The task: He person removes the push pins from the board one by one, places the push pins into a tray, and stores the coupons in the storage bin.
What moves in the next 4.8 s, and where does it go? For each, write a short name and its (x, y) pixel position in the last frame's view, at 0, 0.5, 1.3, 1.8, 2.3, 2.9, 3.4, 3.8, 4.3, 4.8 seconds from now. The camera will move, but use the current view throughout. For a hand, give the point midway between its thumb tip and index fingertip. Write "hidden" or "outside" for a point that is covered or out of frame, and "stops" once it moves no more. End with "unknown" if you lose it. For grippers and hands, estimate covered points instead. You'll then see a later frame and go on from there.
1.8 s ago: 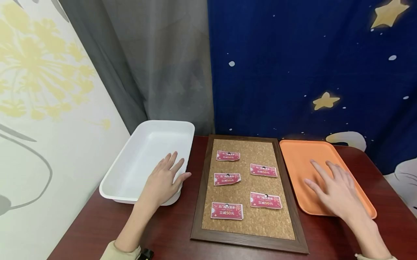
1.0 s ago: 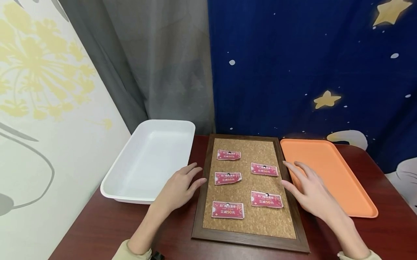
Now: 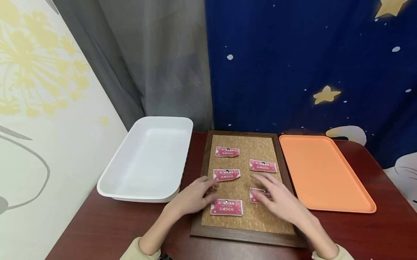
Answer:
pink coupon: (226, 207) (226, 207) (226, 209) (225, 208) (225, 208) (224, 208) (224, 203) (218, 191) (204, 173) (185, 159)
metal push pin: (226, 201) (226, 201) (227, 201) (227, 201) (226, 201) (226, 201) (231, 193) (245, 179) (267, 170) (289, 167)
left hand: (215, 193) (213, 199) (212, 202) (212, 203) (212, 203) (212, 202) (209, 197) (202, 188) (187, 173) (168, 163)
right hand: (247, 183) (232, 199) (224, 203) (224, 202) (223, 203) (224, 204) (230, 196) (243, 183) (266, 173) (288, 168)

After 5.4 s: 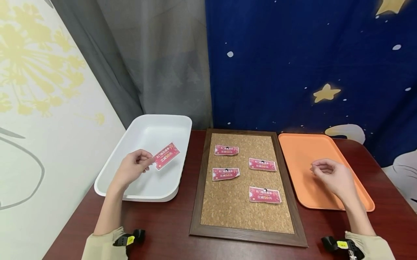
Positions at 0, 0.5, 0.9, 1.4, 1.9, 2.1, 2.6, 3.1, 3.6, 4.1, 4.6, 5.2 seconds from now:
pink coupon: (166, 155) (159, 159) (155, 162) (156, 167) stops
metal push pin: (311, 167) (320, 171) (324, 174) (325, 177) stops
left hand: (148, 160) (143, 162) (140, 164) (140, 169) (137, 168) (137, 166) (144, 160) (162, 158) (190, 165) (213, 175) (229, 181) (239, 189)
right hand: (310, 167) (319, 170) (323, 173) (324, 178) (325, 176) (326, 175) (320, 169) (306, 166) (290, 170) (272, 182) (264, 189) (264, 191)

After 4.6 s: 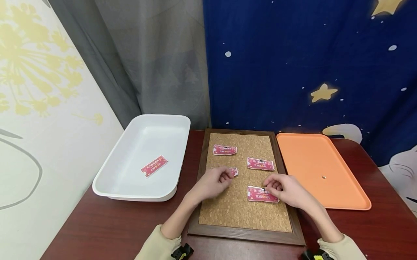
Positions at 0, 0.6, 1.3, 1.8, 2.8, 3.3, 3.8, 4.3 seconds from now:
left hand: (227, 181) (238, 188) (245, 190) (248, 194) stops

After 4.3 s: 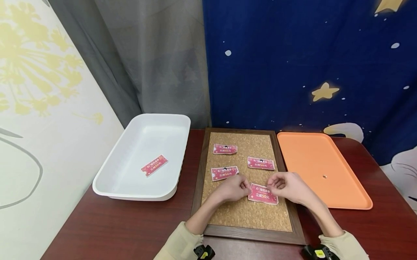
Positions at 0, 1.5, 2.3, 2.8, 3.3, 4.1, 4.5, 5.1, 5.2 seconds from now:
pink coupon: (263, 194) (227, 167) (191, 153) (168, 155) (155, 158) (154, 164) (155, 166) stops
metal push pin: (268, 186) (293, 169) (308, 166) (320, 167) (330, 173) (332, 177) stops
left hand: (245, 194) (211, 169) (174, 159) (152, 162) (140, 164) (138, 169) (137, 168) (133, 164) (133, 163)
right hand: (266, 189) (291, 171) (306, 168) (319, 168) (329, 173) (332, 178) (332, 177) (331, 173) (330, 172)

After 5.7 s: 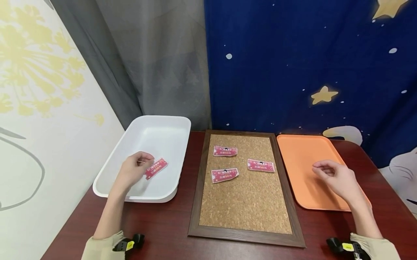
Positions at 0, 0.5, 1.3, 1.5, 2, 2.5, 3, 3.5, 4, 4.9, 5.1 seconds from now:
left hand: (148, 161) (176, 161) (207, 166) (209, 168) (210, 171) (211, 172) stops
right hand: (311, 168) (283, 165) (241, 165) (233, 166) (224, 171) stops

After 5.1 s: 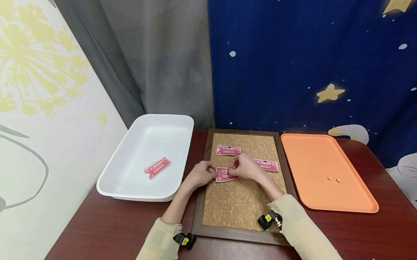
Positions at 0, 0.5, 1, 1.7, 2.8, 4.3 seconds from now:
pink coupon with torn corner: (226, 175) (227, 174) (226, 173) (219, 164) (181, 156) (158, 162)
metal push pin: (229, 170) (231, 168) (238, 164) (264, 159) (298, 160) (342, 179)
left hand: (214, 174) (214, 175) (212, 173) (205, 165) (165, 159) (143, 166)
right hand: (227, 171) (229, 169) (236, 166) (261, 161) (296, 161) (344, 179)

